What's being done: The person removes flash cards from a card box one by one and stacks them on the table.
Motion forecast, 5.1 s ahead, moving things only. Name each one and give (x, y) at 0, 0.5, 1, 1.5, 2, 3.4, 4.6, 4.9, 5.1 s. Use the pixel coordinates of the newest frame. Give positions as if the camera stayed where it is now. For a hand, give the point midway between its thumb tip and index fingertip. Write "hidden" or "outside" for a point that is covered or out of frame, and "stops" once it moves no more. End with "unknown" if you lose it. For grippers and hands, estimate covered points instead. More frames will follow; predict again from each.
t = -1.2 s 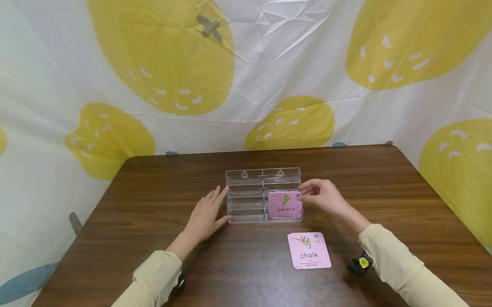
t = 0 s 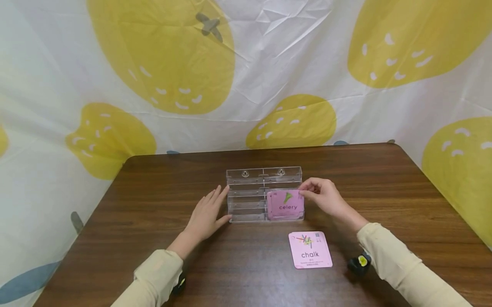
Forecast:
pink celery flash card: (288, 203) (287, 198) (289, 198) (293, 212) (300, 225) (308, 243) (310, 248) stops
right hand: (299, 189) (300, 185) (304, 184) (305, 195) (311, 207) (317, 223) (317, 228) stops

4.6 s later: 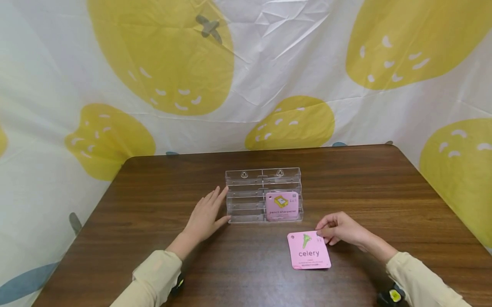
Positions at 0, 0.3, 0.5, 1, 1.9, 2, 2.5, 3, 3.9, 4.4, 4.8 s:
right hand: (315, 228) (315, 228) (315, 228) (320, 225) (310, 210) (308, 209) (303, 200) (301, 194) (293, 194) stops

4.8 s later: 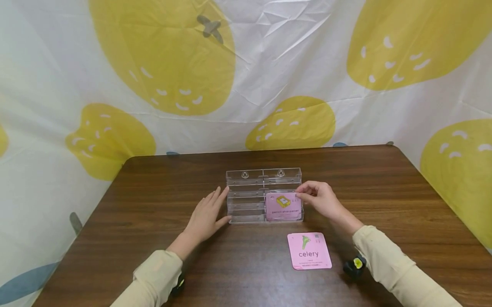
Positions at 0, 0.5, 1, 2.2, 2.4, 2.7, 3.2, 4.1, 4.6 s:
pink pencil sharpener flash card: (284, 206) (284, 202) (286, 198) (295, 220) (299, 226) (304, 235) (307, 240) (308, 249) (308, 250)
right hand: (296, 192) (296, 187) (299, 184) (306, 201) (309, 207) (313, 214) (316, 219) (315, 227) (314, 229)

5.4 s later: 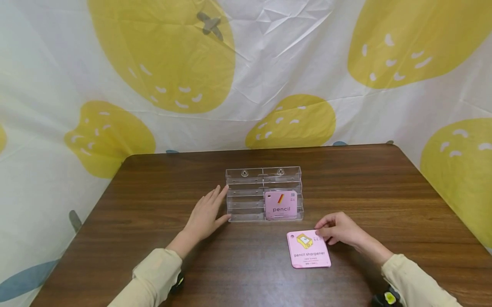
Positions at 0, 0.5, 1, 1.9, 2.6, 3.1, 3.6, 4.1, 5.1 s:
right hand: (313, 228) (315, 219) (308, 209) (298, 198) (296, 192) stops

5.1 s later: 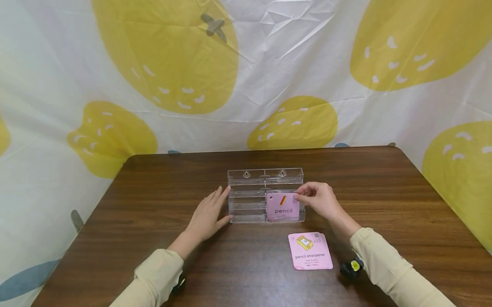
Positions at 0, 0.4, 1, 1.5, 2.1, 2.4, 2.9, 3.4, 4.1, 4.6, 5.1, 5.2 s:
pink pencil flash card: (283, 206) (283, 206) (284, 206) (284, 205) (285, 199) (285, 199) (286, 200) (288, 205) (297, 224) (301, 235) (307, 243) (308, 244)
right hand: (295, 193) (294, 194) (295, 192) (294, 191) (296, 185) (297, 184) (298, 185) (301, 189) (307, 205) (309, 215) (315, 222) (315, 223)

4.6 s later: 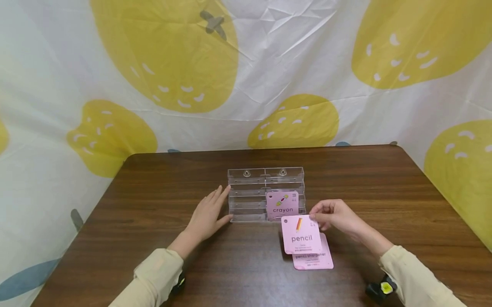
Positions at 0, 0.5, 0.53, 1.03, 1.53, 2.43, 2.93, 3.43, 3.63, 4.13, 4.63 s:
pink pencil flash card: (301, 235) (308, 242) (309, 243) (311, 249) stops
right hand: (310, 214) (316, 222) (316, 222) (316, 228) (315, 230) (319, 218) (312, 206) (306, 198) (304, 196) (300, 195) (298, 193)

